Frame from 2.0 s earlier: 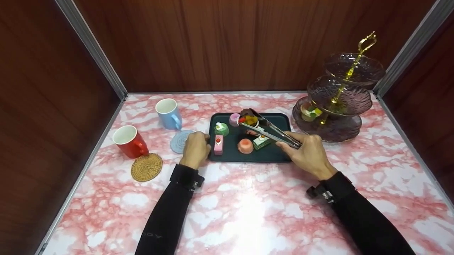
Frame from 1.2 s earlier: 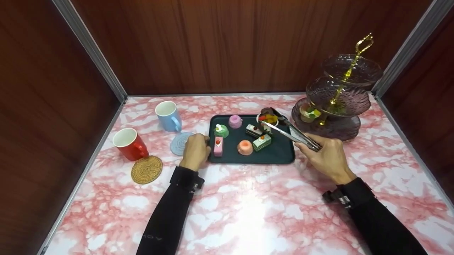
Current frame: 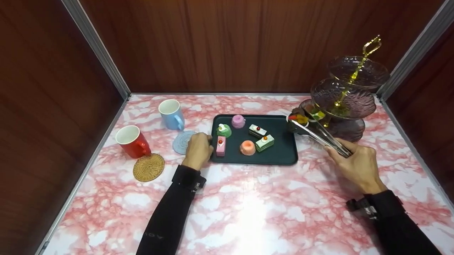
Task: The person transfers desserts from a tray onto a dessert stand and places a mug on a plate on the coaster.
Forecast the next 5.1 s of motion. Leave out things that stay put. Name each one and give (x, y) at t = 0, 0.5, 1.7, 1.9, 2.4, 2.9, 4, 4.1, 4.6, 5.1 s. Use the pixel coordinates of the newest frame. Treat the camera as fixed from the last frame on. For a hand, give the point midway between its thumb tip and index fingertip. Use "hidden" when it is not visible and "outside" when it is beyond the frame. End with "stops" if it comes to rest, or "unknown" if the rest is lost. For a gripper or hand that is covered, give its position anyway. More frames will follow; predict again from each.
metal tongs: (322, 135) (332, 137) (353, 141) (355, 143) (358, 143) (359, 144) (361, 146) (361, 146) (359, 147) (355, 147)
fruit tart in white cup: (298, 121) (308, 122) (331, 125) (333, 126) (334, 128) (335, 129) (338, 130) (337, 129) (332, 128) (329, 129)
right hand: (334, 142) (342, 144) (366, 148) (369, 149) (370, 149) (371, 149) (375, 152) (374, 152) (371, 153) (369, 154)

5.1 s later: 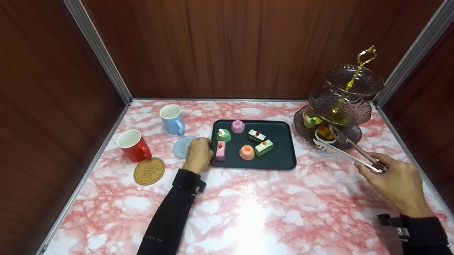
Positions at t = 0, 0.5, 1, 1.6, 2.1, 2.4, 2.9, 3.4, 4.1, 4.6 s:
metal tongs: (351, 152) (343, 153) (331, 155) (311, 153) (301, 152) (298, 151) (294, 152) (292, 153) stops
right hand: (365, 159) (357, 160) (344, 160) (322, 160) (313, 156) (310, 155) stops

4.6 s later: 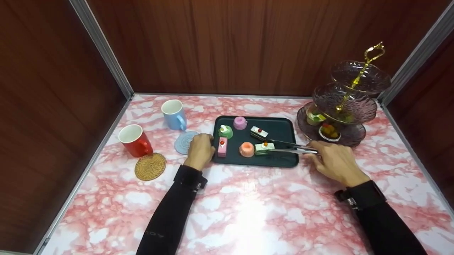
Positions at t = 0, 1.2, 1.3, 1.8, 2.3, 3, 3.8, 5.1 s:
metal tongs: (293, 148) (303, 137) (306, 135) (323, 123) (343, 115) (349, 111) (350, 111) (322, 115)
green layered cake slice: (265, 148) (271, 132) (274, 128) (292, 110) (317, 95) (329, 95) (329, 98) (330, 99)
right hand: (312, 152) (322, 145) (323, 142) (339, 131) (360, 122) (363, 122) (366, 122) (335, 122)

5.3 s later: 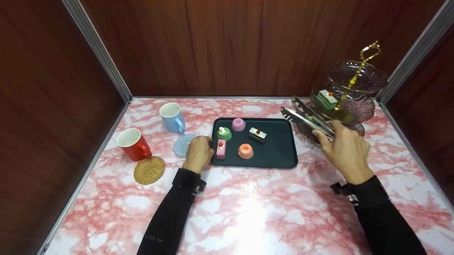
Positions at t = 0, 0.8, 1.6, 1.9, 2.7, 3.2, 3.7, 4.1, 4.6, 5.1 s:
metal tongs: (309, 120) (284, 139) (279, 145) (280, 146) (299, 141) (317, 132) (343, 132) (357, 131) (371, 128) (374, 124)
chocolate cake slice with cherry: (258, 135) (258, 135) (257, 134) (257, 135) (275, 123) (295, 110) (320, 103) (336, 103) (351, 102) (357, 99)
right hand: (325, 126) (298, 146) (290, 151) (292, 151) (309, 148) (330, 143) (352, 141) (367, 142) (380, 139) (381, 133)

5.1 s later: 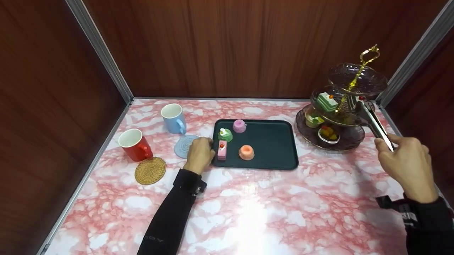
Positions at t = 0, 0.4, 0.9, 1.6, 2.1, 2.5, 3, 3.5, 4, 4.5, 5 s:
metal tongs: (374, 125) (369, 118) (365, 117) (369, 122) (358, 124) (345, 124) (324, 129) (298, 138) (270, 147) (254, 153) (245, 151)
chocolate cake slice with cherry: (358, 101) (354, 102) (351, 101) stops
right hand: (381, 134) (372, 126) (369, 128) (374, 129) (365, 131) (354, 131) (334, 134) (310, 143) (282, 151) (266, 156) (258, 152)

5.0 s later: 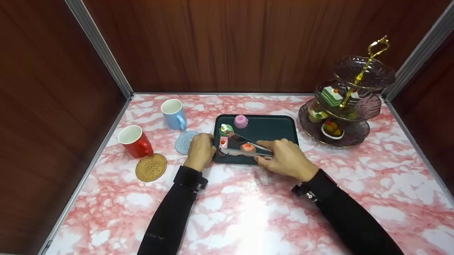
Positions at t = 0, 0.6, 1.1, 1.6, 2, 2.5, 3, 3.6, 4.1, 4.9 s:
metal tongs: (247, 147) (246, 146) (247, 145) (246, 144) (248, 143) (256, 140) (272, 135) (291, 130) (313, 123) (344, 117)
pink cake slice: (223, 145) (223, 145) (224, 145) (224, 145) (226, 142) (231, 135) (249, 124) (270, 115) (293, 106) (328, 96)
right hand: (260, 148) (259, 147) (261, 144) (257, 144) (261, 143) (268, 142) (285, 139) (303, 135) (323, 128) (353, 123)

